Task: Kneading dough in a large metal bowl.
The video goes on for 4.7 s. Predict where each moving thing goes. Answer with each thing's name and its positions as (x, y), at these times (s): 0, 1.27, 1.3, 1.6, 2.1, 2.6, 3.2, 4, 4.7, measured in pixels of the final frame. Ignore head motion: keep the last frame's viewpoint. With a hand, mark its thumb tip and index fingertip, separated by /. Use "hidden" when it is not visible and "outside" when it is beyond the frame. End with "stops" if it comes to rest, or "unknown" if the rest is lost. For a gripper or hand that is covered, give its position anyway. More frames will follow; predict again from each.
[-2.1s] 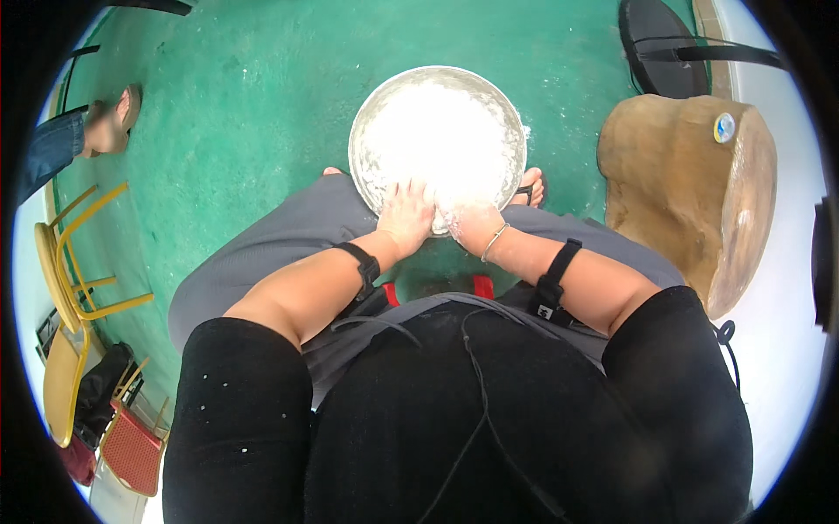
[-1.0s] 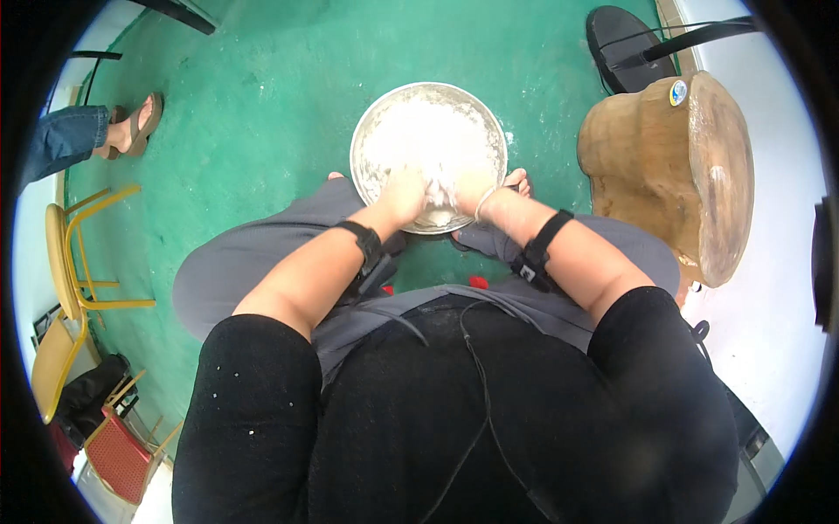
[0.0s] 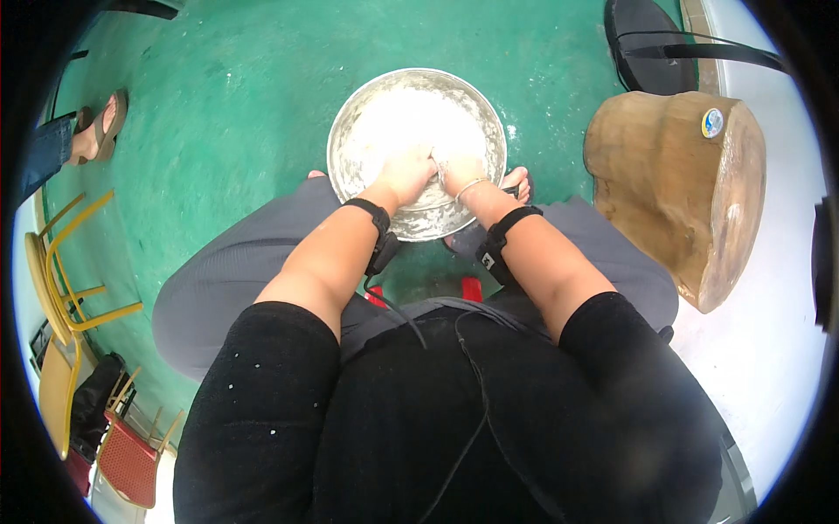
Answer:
white dough: (417, 147) (413, 163) (419, 161) (412, 163) (415, 154) (418, 142) (417, 165) (411, 145) (399, 154)
left hand: (427, 173)/(427, 166) (395, 211)/(402, 191) (396, 217)/(402, 198) (408, 230)/(409, 207) (410, 158)/(415, 148) (413, 184)/(408, 169) (409, 224)/(416, 183) (421, 152)/(443, 127) (363, 121)/(363, 115)
right hand: (439, 167)/(437, 158) (440, 205)/(438, 195) (440, 208)/(437, 197) (431, 218)/(429, 211) (429, 167)/(431, 160) (448, 140)/(446, 128) (439, 220)/(429, 199) (440, 163)/(448, 141) (396, 111)/(397, 102)

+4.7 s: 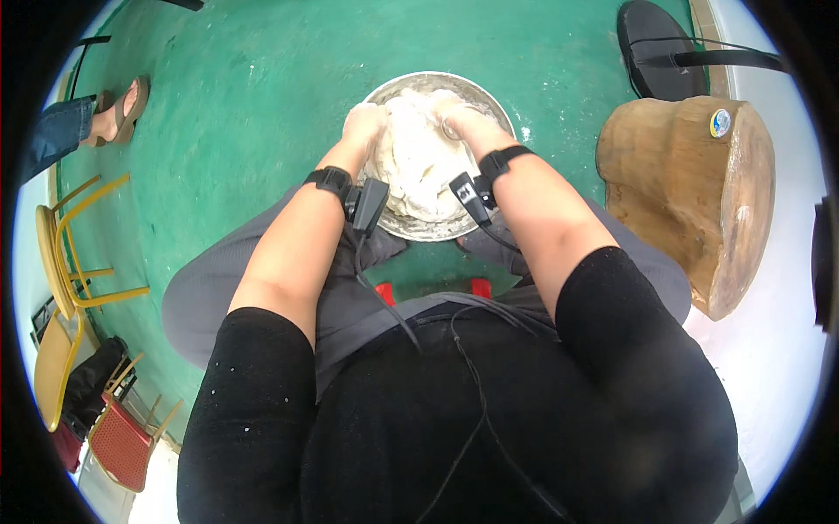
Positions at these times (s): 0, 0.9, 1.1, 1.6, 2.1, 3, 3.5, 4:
white dough: (419, 152) (438, 166) (439, 166) (440, 149) (446, 149) (432, 179) (441, 156) (437, 151)
left hand: (387, 117)/(386, 112) (430, 207)/(430, 198) (431, 200)/(430, 184) (433, 173)/(433, 164) (435, 158)/(435, 129) (421, 215)/(423, 206) (434, 171)/(442, 159) (418, 151)/(421, 142)
right hand: (418, 110)/(420, 103) (461, 215)/(459, 210) (456, 192)/(458, 190) (458, 170)/(457, 157) (461, 154)/(465, 144) (452, 213)/(446, 207) (457, 168)/(458, 159) (460, 158)/(466, 145)

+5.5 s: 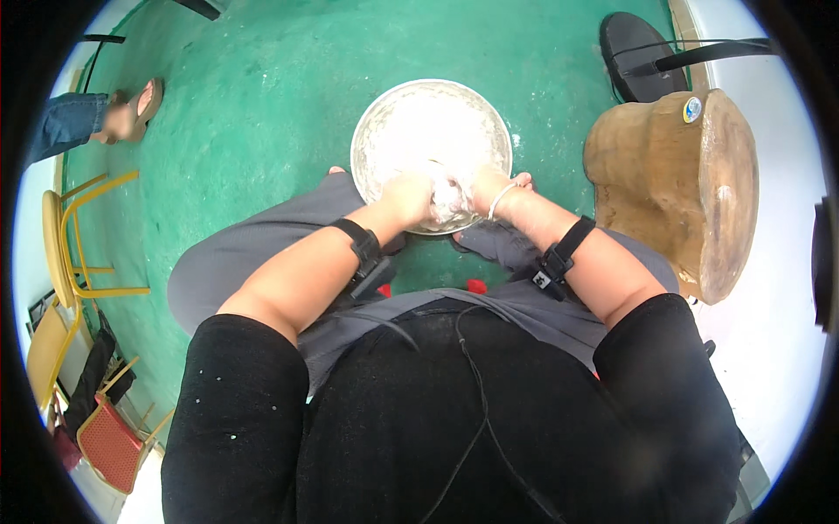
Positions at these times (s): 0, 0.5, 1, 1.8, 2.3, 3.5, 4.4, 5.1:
left hand: (428, 215)/(422, 199) (436, 195)/(424, 183) (442, 160)/(434, 146) (426, 229)/(425, 177) (431, 227)/(435, 186) (426, 207)/(428, 179) (446, 188)/(440, 173) (433, 171)/(426, 132)
right hand: (454, 200)/(451, 184) (446, 173)/(443, 170) (453, 140)/(455, 134) (445, 207)/(446, 190) (438, 212)/(440, 209) (446, 204)/(440, 179) (443, 171)/(438, 159) (461, 153)/(459, 146)

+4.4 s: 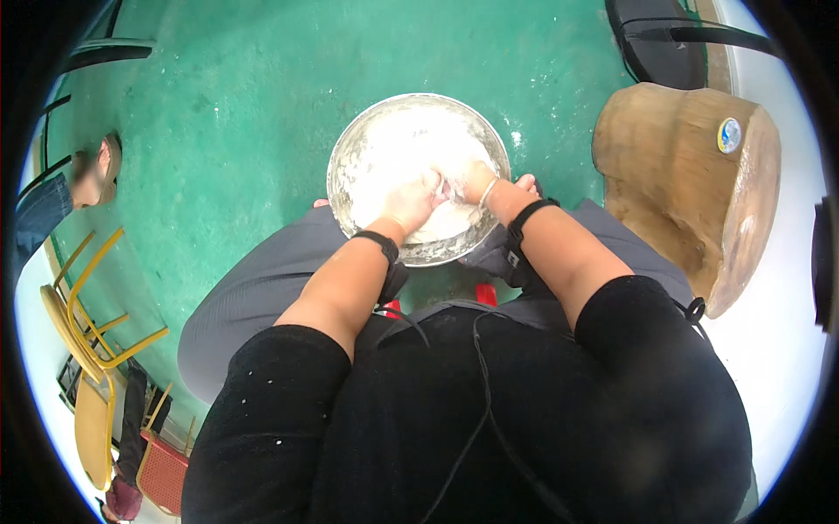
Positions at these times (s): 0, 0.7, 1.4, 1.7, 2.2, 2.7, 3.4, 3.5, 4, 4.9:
white dough: (422, 181) (439, 167) (418, 178) (422, 174) (436, 174) (410, 166) (424, 159) (416, 166) (422, 187) (411, 165)
left hand: (443, 199)/(435, 182) (426, 186)/(413, 139) (426, 216)/(430, 194) (432, 205)/(431, 170) (433, 151)/(423, 131) (411, 189)/(381, 169) (364, 143)/(343, 115) (387, 127)/(377, 102) (426, 219)/(421, 191) (408, 138)/(395, 117)
right hand: (438, 180)/(431, 166) (456, 165)/(453, 153) (449, 226)/(448, 217) (452, 206)/(444, 188) (448, 205)/(454, 174) (459, 164)/(465, 158) (408, 165)/(416, 136) (410, 185)/(414, 150) (402, 215)/(410, 181) (380, 129)/(391, 110)

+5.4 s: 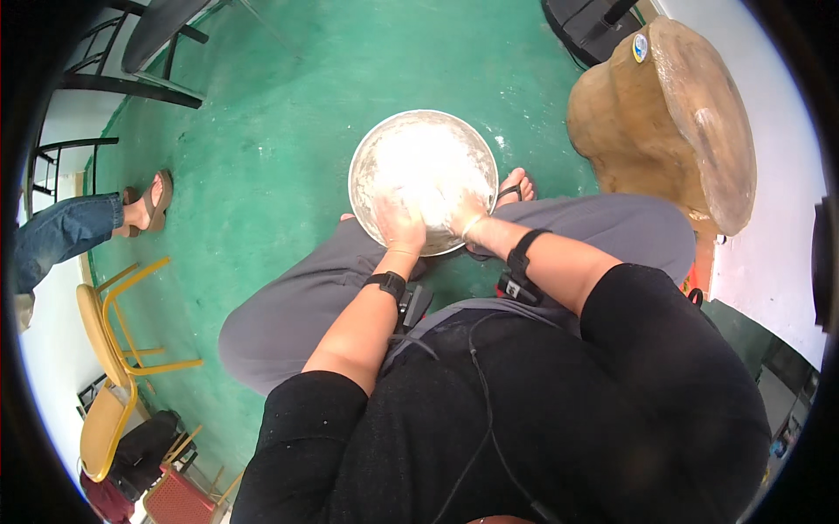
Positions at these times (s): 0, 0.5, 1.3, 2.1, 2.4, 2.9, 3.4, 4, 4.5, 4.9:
white dough: (427, 186) (438, 195) (434, 189) (439, 197) (430, 185) (442, 183) (445, 203) (429, 187) (424, 185) (434, 180)
left hand: (418, 200)/(402, 186) (438, 211)/(427, 190) (417, 174)/(407, 180) (442, 214)/(416, 182) (426, 176)/(396, 147) (460, 223)/(438, 180) (451, 230)/(430, 196) (427, 179)/(401, 159) (414, 167)/(393, 169) (438, 141)/(420, 134)
right hand: (432, 198)/(435, 189) (441, 206)/(443, 186) (420, 177)/(426, 170) (430, 198)/(425, 181) (406, 162)/(405, 158) (422, 197)/(429, 193) (443, 224)/(437, 203) (408, 168)/(404, 156) (441, 159)/(447, 156) (446, 141)/(459, 148)

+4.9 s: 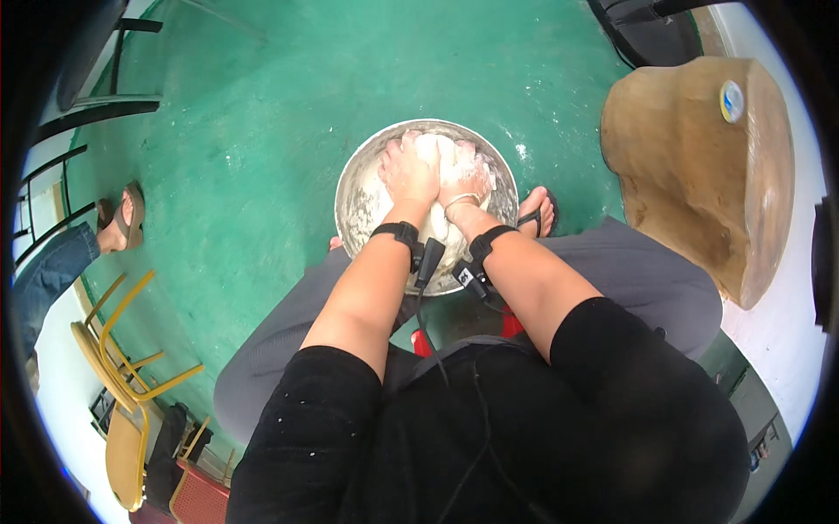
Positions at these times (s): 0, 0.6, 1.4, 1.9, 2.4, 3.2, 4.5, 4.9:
white dough: (431, 194) (442, 193) (433, 221) (429, 197) (440, 209) (427, 210) stops
left hand: (436, 147)/(413, 135) (421, 123)/(408, 126) (437, 246)/(424, 217) (407, 178)/(399, 162) (429, 236)/(408, 204) (434, 253)/(424, 212) (436, 244)/(426, 207) (435, 244)/(428, 208)
right hand: (445, 147)/(460, 150) (445, 127)/(451, 98) (432, 249)/(431, 222) (400, 181)/(410, 168) (406, 240)/(421, 208) (427, 246)/(433, 206) (448, 243)/(442, 204) (454, 246)/(446, 209)

